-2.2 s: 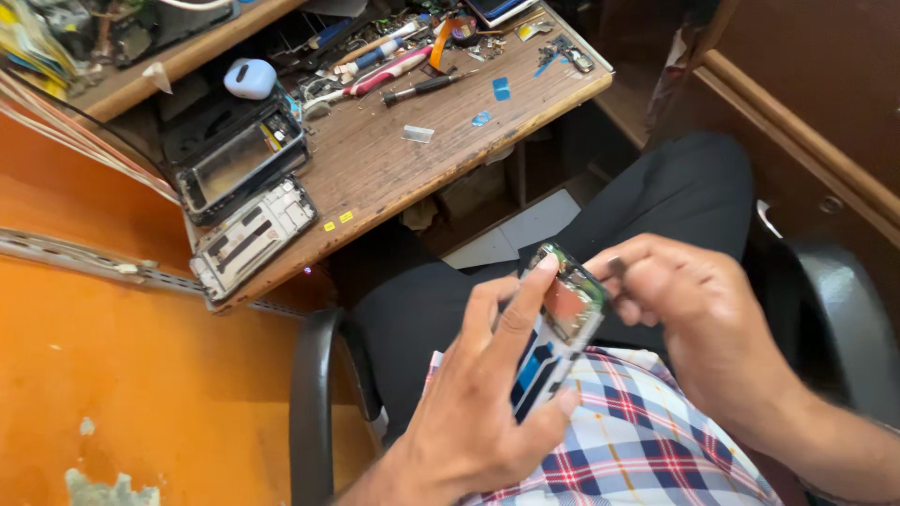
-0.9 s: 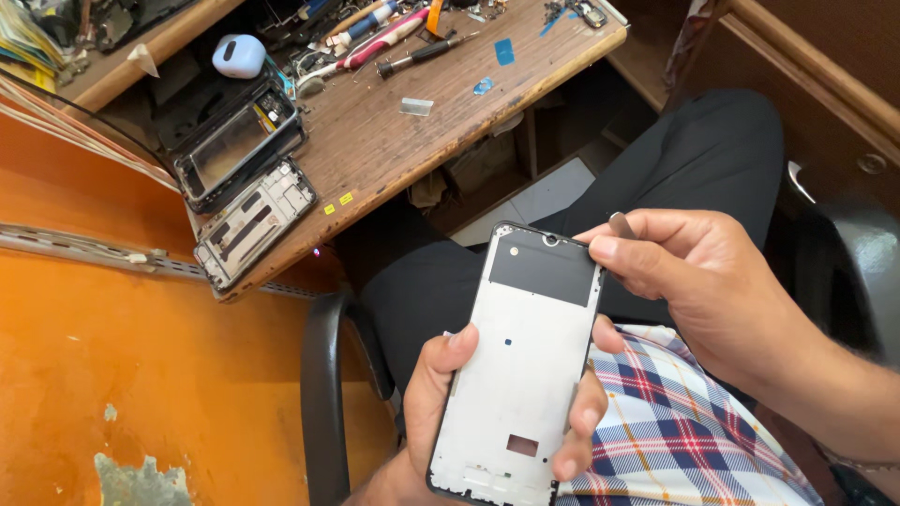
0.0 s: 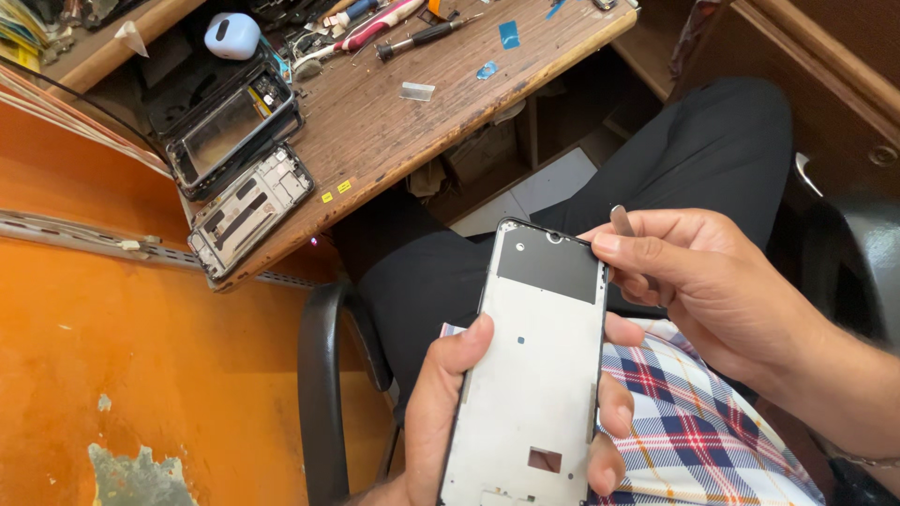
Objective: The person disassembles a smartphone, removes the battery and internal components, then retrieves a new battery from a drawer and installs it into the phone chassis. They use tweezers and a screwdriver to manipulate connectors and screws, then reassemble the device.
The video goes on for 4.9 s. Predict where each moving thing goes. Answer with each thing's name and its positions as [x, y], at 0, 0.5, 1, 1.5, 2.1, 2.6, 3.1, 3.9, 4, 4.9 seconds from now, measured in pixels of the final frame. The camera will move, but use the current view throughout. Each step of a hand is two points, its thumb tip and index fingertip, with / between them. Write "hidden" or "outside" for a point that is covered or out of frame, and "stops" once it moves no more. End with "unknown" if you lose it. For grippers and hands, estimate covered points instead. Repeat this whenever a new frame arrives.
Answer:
smartphone chassis with green circuit board: [532, 365] [539, 373] [519, 373] [545, 375] [567, 320] [555, 326] [543, 353] [535, 350] [531, 351] [474, 318]
metal tweezers: [622, 225] [650, 247] [620, 233] [627, 234] [667, 250] [666, 228] [642, 233] [634, 224] [630, 224] [579, 210]
left hand: [473, 311]/[629, 335] [468, 358]/[618, 370] [455, 320]/[616, 343] [485, 329]/[629, 345] [583, 375]/[560, 248] [543, 345]/[487, 231] [525, 297]/[546, 283] [516, 285]/[525, 272] [520, 285]/[523, 268] [457, 246]/[465, 239]
right hand: [606, 239]/[580, 250] [627, 255]/[597, 263] [609, 251]/[576, 261] [613, 253]/[584, 262] [639, 287]/[600, 256] [611, 264]/[604, 260] [589, 278]/[584, 270] [592, 261]/[592, 257] [589, 261]/[587, 259] [581, 227]/[558, 224]

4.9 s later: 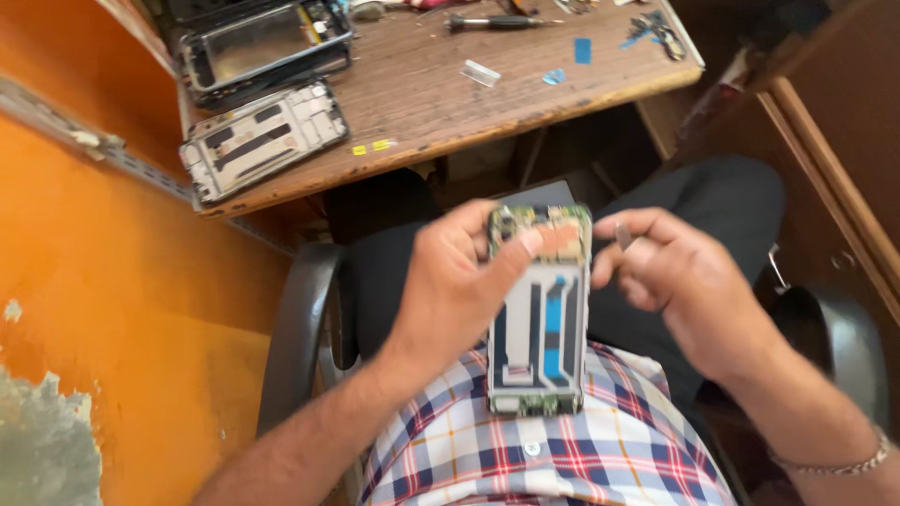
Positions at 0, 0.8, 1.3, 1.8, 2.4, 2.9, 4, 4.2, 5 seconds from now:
smartphone chassis with green circuit board: [539, 309] [396, 62] [397, 61] [421, 107] [436, 81] stops
metal tweezers: [623, 236] [506, 22] stops
wooden drawer with metal handle: [810, 264] [810, 264] [810, 264] [810, 264] [810, 264] hidden [827, 256] [797, 257] [813, 247]
left hand: [534, 235]/[535, 230] [377, 7]/[388, 10] [370, 21]/[378, 27] [339, 36]/[333, 40] [493, 168]/[503, 166] [534, 134]/[541, 131] outside outside outside
right hand: [636, 252]/[611, 243] [481, 36]/[483, 27] [491, 164]/[485, 179] [495, 175]/[489, 190] [608, 149]/[603, 151] [696, 135]/[710, 119] [826, 230]/[877, 206] [787, 283]/[823, 253] [832, 277]/[834, 262]

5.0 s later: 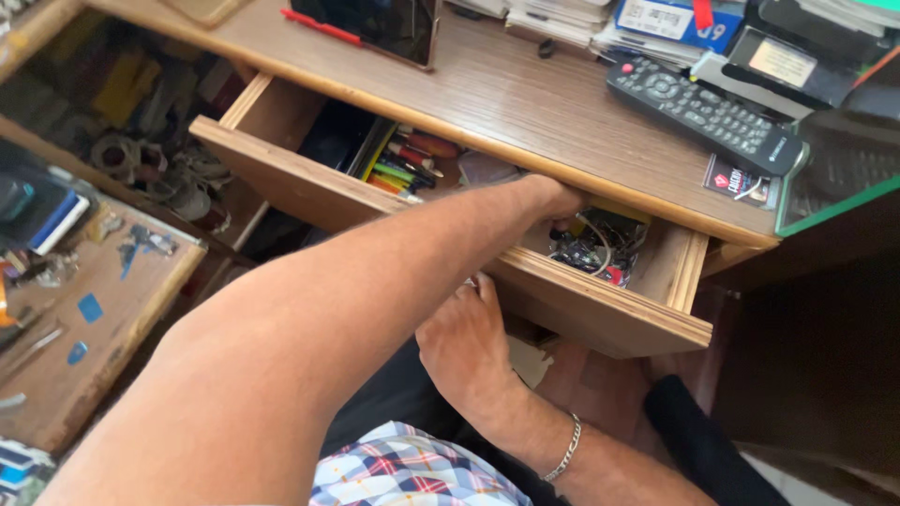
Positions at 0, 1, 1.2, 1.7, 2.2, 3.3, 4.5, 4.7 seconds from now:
wooden drawer with metal handle: [450, 242] [456, 294] [456, 294] [456, 294] [403, 213] hidden [332, 249] [332, 249]
yellow padded envelope: [616, 211] [590, 259] [596, 275] [551, 272] [371, 245] [261, 337] [67, 430] outside
left hand: [605, 191]/[604, 199] [569, 269]/[557, 259] [577, 280]/[585, 266] [513, 249]/[549, 269] [281, 314]/[324, 288] outside [14, 496]/outside outside
right hand: [427, 317]/[422, 302] [448, 349]/[439, 302] [443, 351]/[434, 303] [436, 341]/[426, 301] [407, 292]/[400, 255] [335, 253]/[336, 240] [138, 356]/[139, 354] [116, 242]/[117, 259]

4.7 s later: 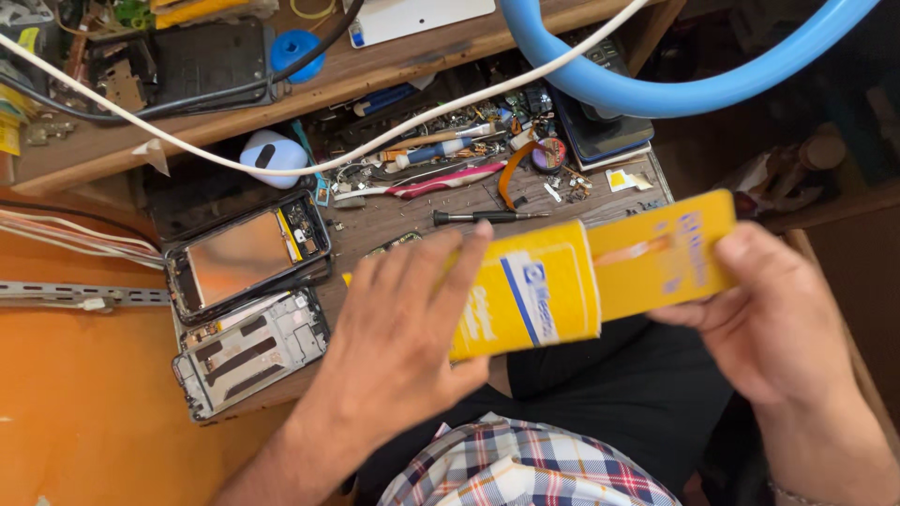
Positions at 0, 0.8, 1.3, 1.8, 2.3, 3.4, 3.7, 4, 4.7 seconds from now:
smartphone chassis with green circuit board: [399, 242] [399, 242] [399, 242] [394, 320] [399, 317] [385, 334] [396, 329] [389, 329] [405, 339]
yellow padded envelope: [485, 295] [450, 113] [454, 142] stops
replacement phone screen with yellow backing: [633, 261] [646, 394] [616, 408] [556, 370] [528, 394] [533, 343] [571, 336] [560, 355] [520, 377]
left hand: [474, 361]/[478, 226] [462, 170]/[411, 81] [388, 309]/[353, 268] [457, 319]/[370, 269] [446, 328]/[378, 271] [393, 380]/[403, 271] [409, 384]/[415, 268] [407, 391]/[404, 271] [417, 409]/[405, 271]
right hand: [727, 244]/[693, 248] [675, 315]/[634, 333] [646, 415]/[570, 381] [537, 390]/[515, 340] [509, 427]/[482, 367] [549, 417]/[534, 283] [565, 384]/[551, 280] [560, 409]/[550, 288] [522, 426]/[509, 304]

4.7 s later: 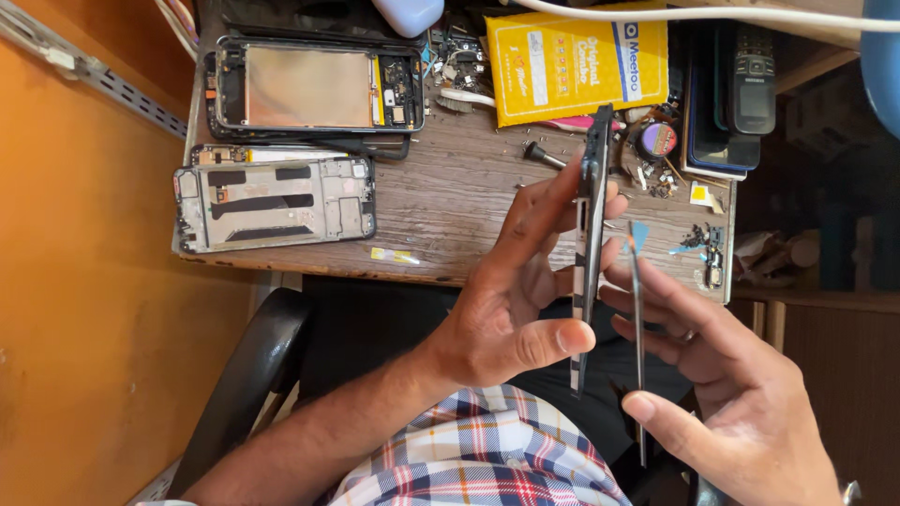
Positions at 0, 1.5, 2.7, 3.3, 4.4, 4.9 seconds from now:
smartphone chassis with green circuit board: [589, 250] [621, 279] [536, 281] [535, 309] [535, 225] [546, 232]
replacement phone screen with yellow backing: [638, 344] [644, 281] [583, 298] [584, 338] [600, 215] [596, 220]
left hand: [585, 339]/[575, 170] [616, 359]/[605, 205] [518, 292]/[622, 252] [523, 323]/[639, 314] [526, 178]/[626, 173] [531, 194]/[622, 173]
right hand: [628, 395]/[650, 263] [626, 338]/[675, 220] [613, 333]/[672, 251] [658, 280]/[649, 244] [599, 333]/[599, 313] [582, 329]/[604, 311]

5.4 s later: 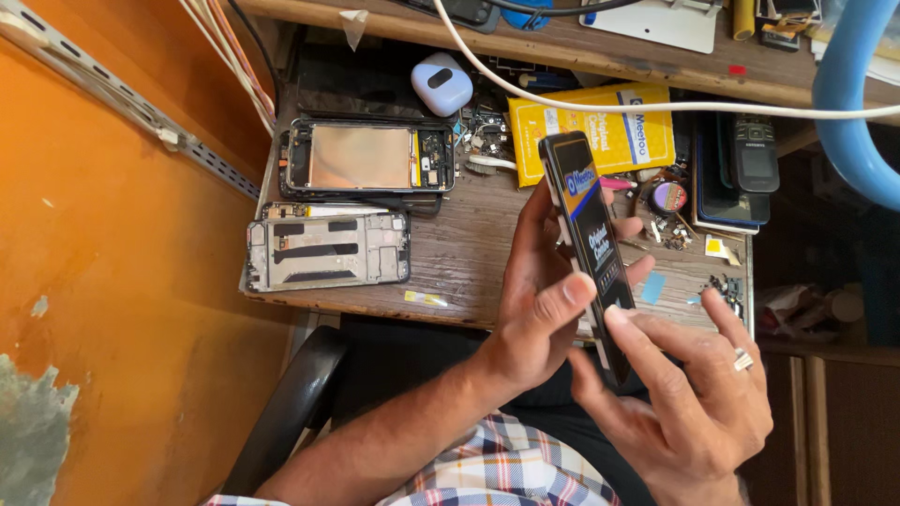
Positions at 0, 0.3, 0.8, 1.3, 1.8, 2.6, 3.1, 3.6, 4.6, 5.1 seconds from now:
smartphone chassis with green circuit board: [574, 261] [598, 257] [605, 279] [582, 341] [581, 338] [585, 339] [591, 342] [595, 345] [615, 348] [619, 348]
left hand: [580, 284]/[565, 170] [616, 291]/[553, 182] [594, 302]/[522, 207] [561, 285]/[572, 278] [555, 321]/[558, 305] [558, 327]/[559, 313] [561, 327]/[563, 312] [566, 325]/[567, 308] [563, 368]/[592, 312] [572, 365]/[597, 317]
right hand: [580, 345]/[618, 314] [613, 322]/[637, 297] [640, 330]/[644, 306] [635, 371]/[625, 349] [585, 375]/[607, 346] [581, 396]/[594, 370] [597, 418]/[603, 376] [604, 392]/[617, 366] stops

